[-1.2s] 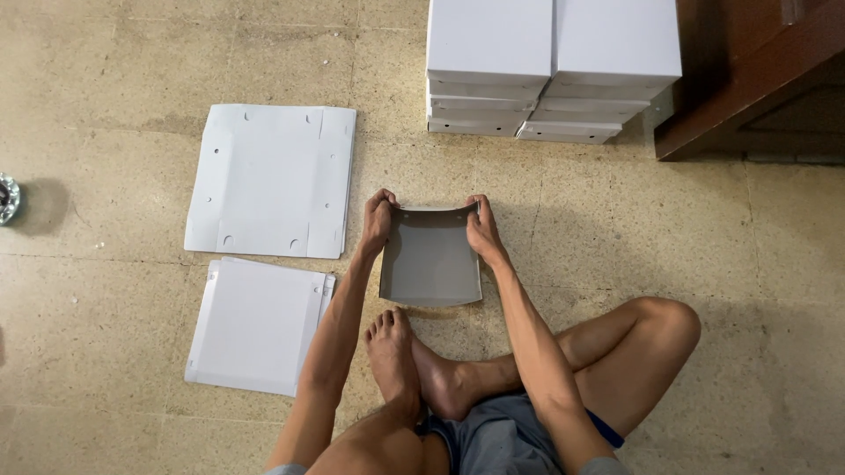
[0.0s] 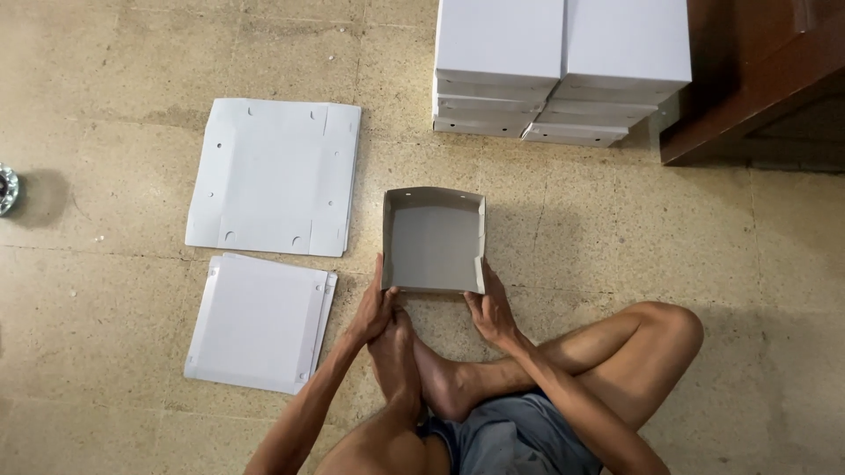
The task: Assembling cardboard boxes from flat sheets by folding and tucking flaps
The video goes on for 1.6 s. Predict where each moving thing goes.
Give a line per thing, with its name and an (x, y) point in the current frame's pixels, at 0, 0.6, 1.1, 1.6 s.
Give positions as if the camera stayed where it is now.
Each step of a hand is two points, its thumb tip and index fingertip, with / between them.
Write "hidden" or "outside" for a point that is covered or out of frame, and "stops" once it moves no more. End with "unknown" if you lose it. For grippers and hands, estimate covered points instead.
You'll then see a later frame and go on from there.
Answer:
open cardboard box with grey interior: (434, 241) (447, 224) (462, 196) (457, 213)
left hand: (395, 286)/(376, 251) (387, 248)/(370, 220) (422, 246)/(397, 217) (421, 257)/(403, 228)
right hand: (464, 291)/(482, 257) (449, 318)/(468, 283) (478, 260)/(510, 218) (485, 265)/(500, 238)

